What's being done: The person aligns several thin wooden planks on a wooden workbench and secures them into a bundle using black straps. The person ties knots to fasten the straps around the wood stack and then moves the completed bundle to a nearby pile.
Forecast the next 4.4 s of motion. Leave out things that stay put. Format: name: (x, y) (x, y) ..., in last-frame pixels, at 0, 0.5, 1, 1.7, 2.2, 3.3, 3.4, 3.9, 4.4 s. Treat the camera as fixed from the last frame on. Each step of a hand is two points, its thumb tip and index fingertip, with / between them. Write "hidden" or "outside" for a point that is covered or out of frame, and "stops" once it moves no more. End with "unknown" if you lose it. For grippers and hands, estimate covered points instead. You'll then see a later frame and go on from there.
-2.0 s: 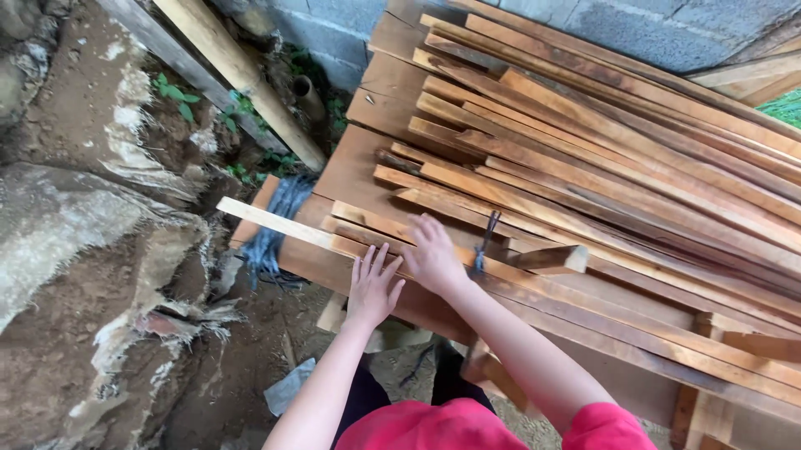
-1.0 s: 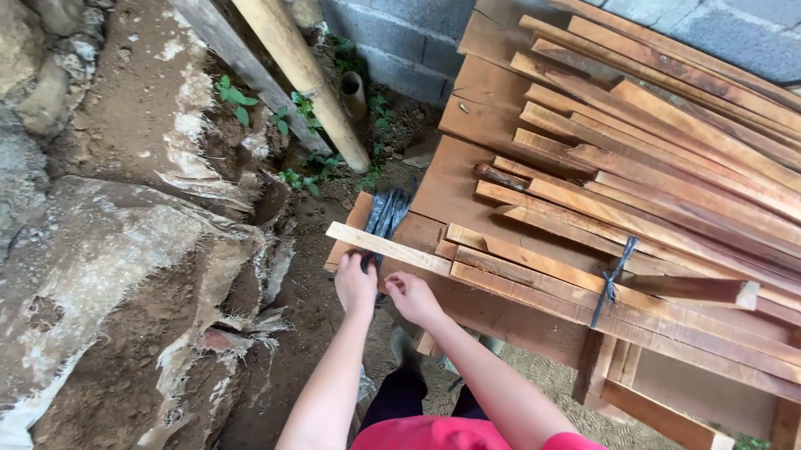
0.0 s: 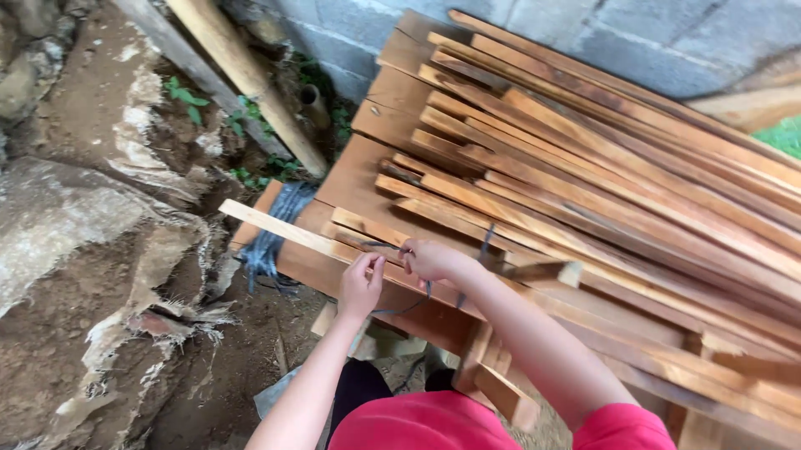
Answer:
black strap: (413, 304) (541, 389) (603, 432) (708, 377) (705, 369) (718, 348) (744, 352) (575, 436) (665, 335)
left hand: (382, 261)/(386, 262) (525, 327)/(522, 327) (601, 382)/(596, 370) (617, 371)/(652, 325) (628, 374)/(651, 323) (629, 381)/(663, 331) (628, 381)/(661, 330) (694, 356)/(663, 330) (688, 348)/(648, 341)
right hand: (410, 258)/(404, 260) (554, 340)/(541, 332) (634, 401)/(622, 392) (712, 394)/(711, 391) (711, 387)/(710, 385) (724, 357)/(720, 354) (750, 368)/(739, 363) (611, 421)/(615, 414) (650, 389)/(642, 390)

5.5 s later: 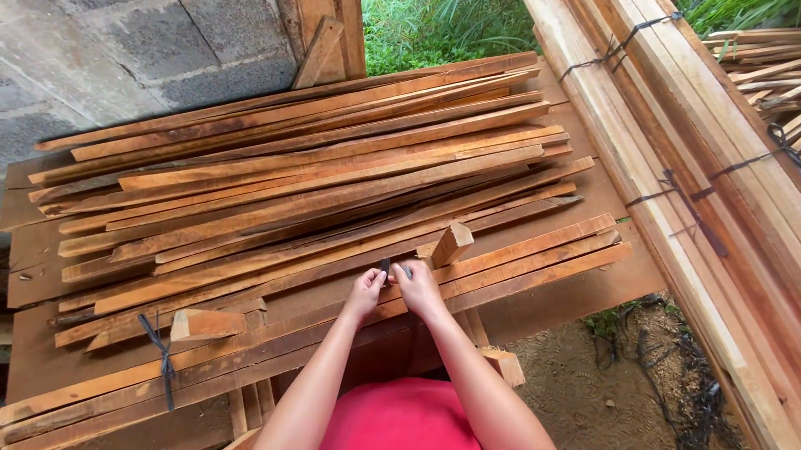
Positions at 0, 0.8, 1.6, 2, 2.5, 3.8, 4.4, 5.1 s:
black strap: (388, 269) (390, 256) (407, 266) (392, 260) (387, 263) (393, 276) (390, 274) (395, 285)
left hand: (385, 273)/(392, 277) (382, 268)/(390, 274) (387, 258)/(390, 260) (399, 265)/(402, 270) (395, 263)/(401, 276) (396, 271)/(394, 275) (394, 266)/(394, 278) (400, 278)/(397, 283)
right hand: (397, 266)/(397, 281) (409, 260)/(405, 261) (418, 283)/(412, 276) (395, 280)/(391, 279) (395, 272)/(390, 278) (405, 289)/(398, 283) (397, 279)/(389, 283) (400, 308)/(397, 309)

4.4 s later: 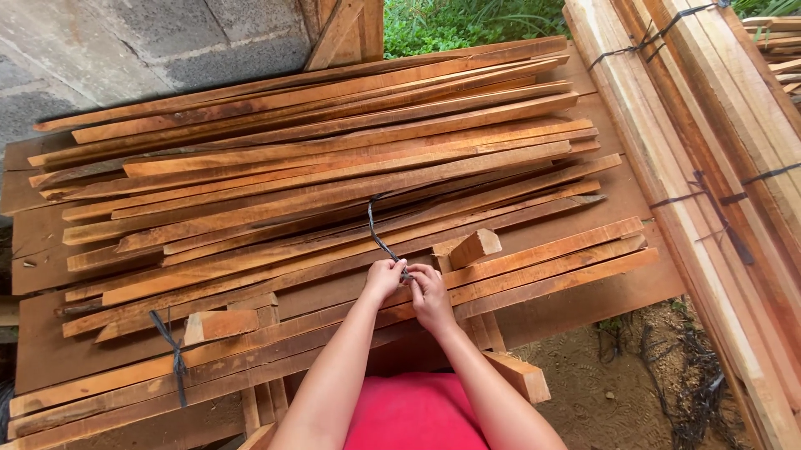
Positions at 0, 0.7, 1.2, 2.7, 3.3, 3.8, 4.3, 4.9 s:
black strap: (403, 273) (408, 285) (410, 291) (411, 282) (398, 259) (409, 260) (416, 262) (417, 264)
left hand: (406, 263)/(405, 274) (412, 277)/(409, 281) (409, 280)/(408, 279) (402, 260)/(413, 264) (399, 249)/(401, 256) (401, 275)/(414, 271) stops
right hand: (412, 280)/(403, 285) (413, 309)/(409, 310) (417, 306)/(413, 311) (418, 298)/(413, 295) (406, 264)/(407, 273) (408, 269)/(403, 271) (414, 268)/(407, 272) (412, 279)/(406, 270)

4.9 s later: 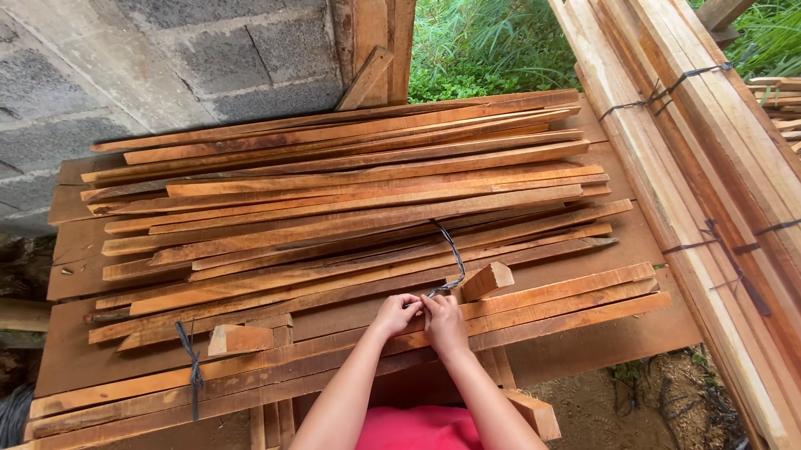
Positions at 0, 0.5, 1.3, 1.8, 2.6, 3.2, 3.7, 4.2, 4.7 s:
left hand: (420, 306)/(423, 304) (422, 305)/(423, 303) (423, 302)/(421, 299) (429, 302)/(426, 304) (428, 289)/(427, 297) (430, 282)/(430, 290) (419, 279)/(426, 287) stops
right hand: (425, 309)/(420, 300) (429, 308)/(428, 310) (421, 312)/(429, 318) (425, 312)/(432, 316) (430, 315)/(436, 328) (432, 328)/(436, 335) (439, 314)/(437, 316) (439, 313)/(438, 313) (434, 317)/(431, 321)

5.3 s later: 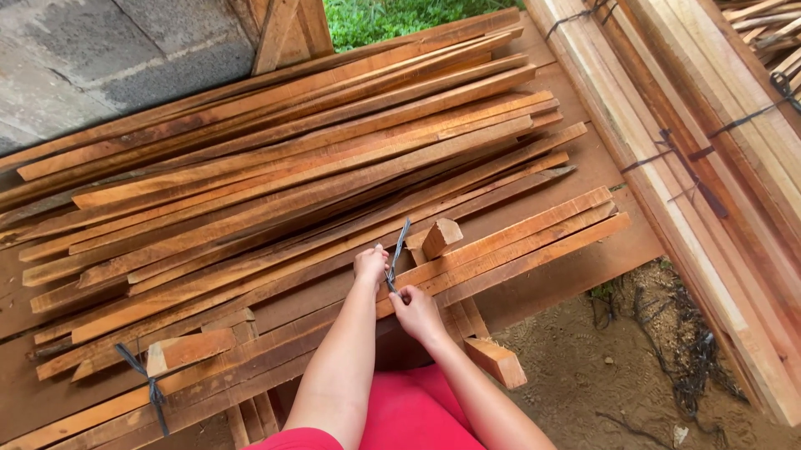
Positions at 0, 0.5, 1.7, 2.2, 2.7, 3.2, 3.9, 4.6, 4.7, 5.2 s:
left hand: (378, 247)/(387, 255) (381, 249)/(390, 257) (391, 282)/(391, 280) (390, 277)/(389, 279) (399, 277)/(396, 279) (394, 277)/(393, 278) stops
right hand: (391, 297)/(395, 302) (393, 295)/(393, 309) (390, 257)/(389, 269) (394, 258)/(408, 244) (371, 309)/(375, 305) (386, 314)/(398, 308) (373, 323)/(385, 319) (386, 268)/(395, 260) (385, 263)/(399, 262) (388, 259)/(392, 262)

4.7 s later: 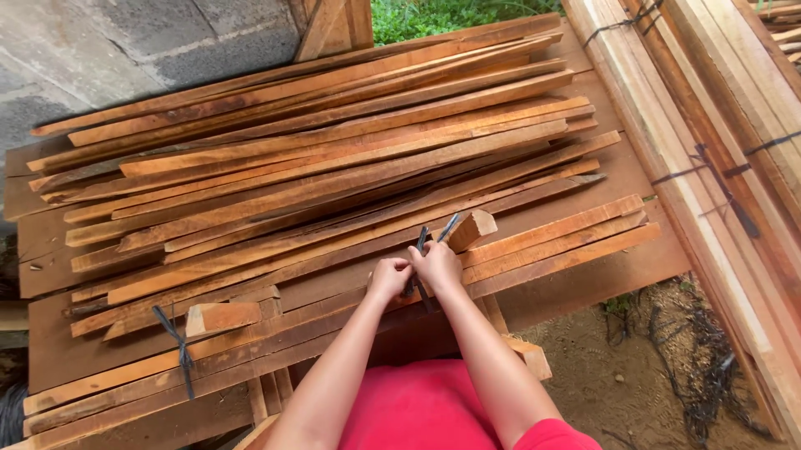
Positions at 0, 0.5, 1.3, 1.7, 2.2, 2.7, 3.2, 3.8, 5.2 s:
bundle of thin wooden planks: (354, 316) (354, 316) (354, 316) (354, 316) (354, 316) (351, 321) (350, 323) (354, 369) (320, 371)
black strap: (416, 275) (415, 269) (401, 291) (401, 291) (401, 291) (401, 291) (401, 291) (424, 343) (380, 330)
left hand: (416, 270)/(415, 267) (413, 272)/(414, 270) (366, 344)/(328, 293) (366, 342)/(324, 293) (366, 340)/(327, 290) (350, 357)/(338, 296) (346, 355)/(332, 307) (318, 418)/(331, 424) (257, 386)/(282, 371)
right hand: (409, 252)/(422, 253) (411, 249)/(414, 253) (410, 281)/(418, 266) (408, 278)/(418, 264) (410, 276)/(428, 247) (373, 342)/(368, 286) (359, 331)/(374, 291) (388, 377)/(374, 328) (271, 380)/(287, 365)

